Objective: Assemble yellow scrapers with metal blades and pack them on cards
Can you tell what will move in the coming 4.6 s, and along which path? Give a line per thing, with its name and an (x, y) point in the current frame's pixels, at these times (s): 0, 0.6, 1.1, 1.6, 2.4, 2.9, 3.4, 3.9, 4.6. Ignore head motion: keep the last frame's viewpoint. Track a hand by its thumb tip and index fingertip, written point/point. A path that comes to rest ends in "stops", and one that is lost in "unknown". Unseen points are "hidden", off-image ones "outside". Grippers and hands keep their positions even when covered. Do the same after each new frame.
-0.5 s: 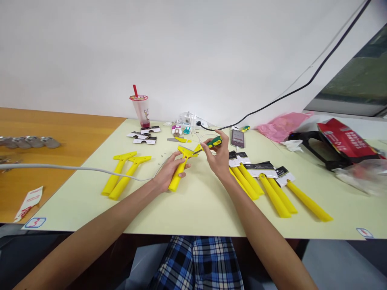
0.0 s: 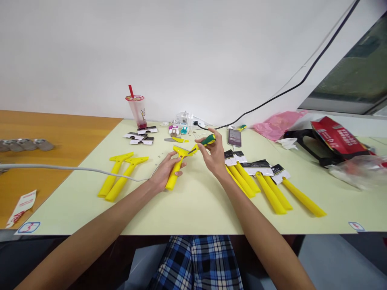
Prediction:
yellow plastic scraper: (177, 167) (177, 168) (177, 168) (177, 168) (175, 166) (175, 166) (177, 169) (177, 167) (170, 158)
green and yellow screwdriver: (202, 144) (203, 144) (205, 145) (203, 144) (202, 146) (203, 145) (210, 147) (210, 149) (219, 147)
left hand: (184, 158)/(181, 151) (185, 159)/(181, 151) (185, 159)/(182, 152) (185, 159)/(180, 152) (184, 157)/(179, 150) (184, 157)/(179, 149) (188, 159)/(182, 151) (187, 157)/(181, 150) (174, 150)/(172, 138)
right hand: (199, 143)/(209, 127) (201, 143)/(214, 123) (202, 142)/(213, 124) (203, 142)/(209, 127) (199, 142)/(206, 135) (199, 143)/(207, 136) (202, 140)/(215, 144) (201, 139)/(216, 146) (226, 132)/(224, 143)

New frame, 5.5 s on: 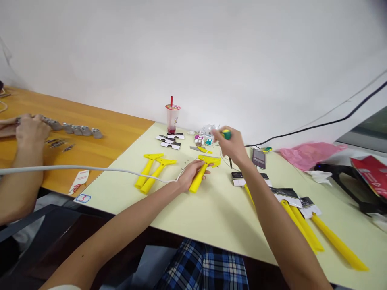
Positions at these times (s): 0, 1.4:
green and yellow screwdriver: (228, 143) (187, 141)
right hand: (208, 130)/(214, 139) (171, 138)/(178, 139)

